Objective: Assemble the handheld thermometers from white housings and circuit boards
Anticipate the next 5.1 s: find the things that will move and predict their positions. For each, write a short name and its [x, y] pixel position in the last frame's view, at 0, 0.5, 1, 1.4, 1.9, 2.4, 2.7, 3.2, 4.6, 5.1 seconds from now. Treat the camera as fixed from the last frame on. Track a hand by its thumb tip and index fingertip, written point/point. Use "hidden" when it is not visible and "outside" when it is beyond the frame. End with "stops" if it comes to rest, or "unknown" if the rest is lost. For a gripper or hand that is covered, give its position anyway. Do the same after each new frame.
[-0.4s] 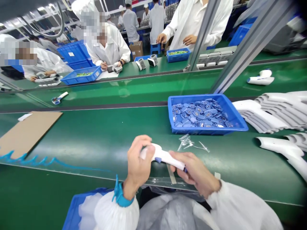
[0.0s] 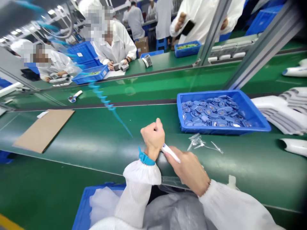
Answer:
white handheld thermometer: [167, 151] [167, 164] [160, 176] [144, 125] [151, 81] stops
thermometer half with circuit board: [75, 96] [75, 96] [75, 96] [75, 96] [75, 96] [75, 96] [75, 96] [75, 96] [75, 96] [129, 84]
bunch of clear film scraps: [198, 142] [198, 142] [198, 142] [198, 142] [198, 142] [231, 148] hidden hidden hidden hidden
left hand: [159, 122]/[156, 136] [192, 173]/[181, 159] [172, 142]/[165, 161] [141, 109]/[134, 118] [139, 118]/[137, 117] [140, 126]/[139, 125] [163, 145]/[162, 147] [180, 177]/[180, 182] [130, 109]/[130, 111] [131, 81]/[130, 83]
right hand: [168, 154]/[167, 157] [180, 167]/[169, 158] [173, 178]/[169, 169] [201, 161]/[197, 158] [194, 146]/[208, 135] [230, 150]/[225, 143] [259, 151]/[252, 146] [205, 146]/[204, 143] unknown

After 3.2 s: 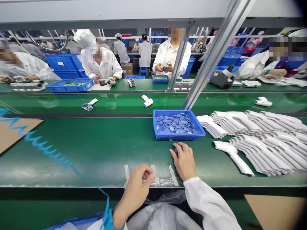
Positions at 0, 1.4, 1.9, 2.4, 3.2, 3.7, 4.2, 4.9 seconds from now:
thermometer half with circuit board: [89, 105] [89, 105] [113, 96] [136, 115] [150, 140] [157, 144] [150, 144] [143, 148]
white housing shell: [233, 154] [233, 154] [233, 154] [233, 154] [233, 154] hidden hidden [148, 159]
clear film strip: hidden hidden hidden hidden [173, 155] [189, 153] stops
left hand: [154, 173]/[154, 179] [115, 119]/[114, 121] [117, 96]/[116, 98] [141, 133]/[138, 130] [152, 153]/[153, 154] [158, 153]/[158, 155] [151, 145]/[157, 153] [157, 166]/[157, 160]

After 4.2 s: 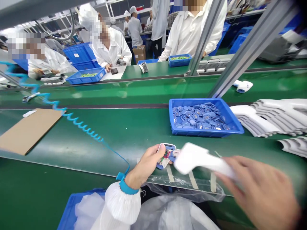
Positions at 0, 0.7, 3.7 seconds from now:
thermometer half with circuit board: [169, 156] [165, 158] [159, 155]
white housing shell: hidden [163, 162] [161, 151]
left hand: [167, 144]/[173, 151] [174, 167]/[173, 160] [152, 139]/[153, 145]

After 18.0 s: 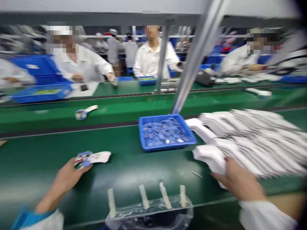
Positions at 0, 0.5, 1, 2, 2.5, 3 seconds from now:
thermometer half with circuit board: [85, 112] [95, 109] [94, 143] [155, 181] [150, 179] [145, 183]
white housing shell: [213, 160] [210, 155] [210, 155] [210, 155] [210, 155] [180, 183]
left hand: [92, 162]/[84, 163] [99, 112]/[93, 113] [83, 147]/[77, 144] [153, 186]/[156, 183] [145, 173]/[149, 174] [145, 172]/[152, 176]

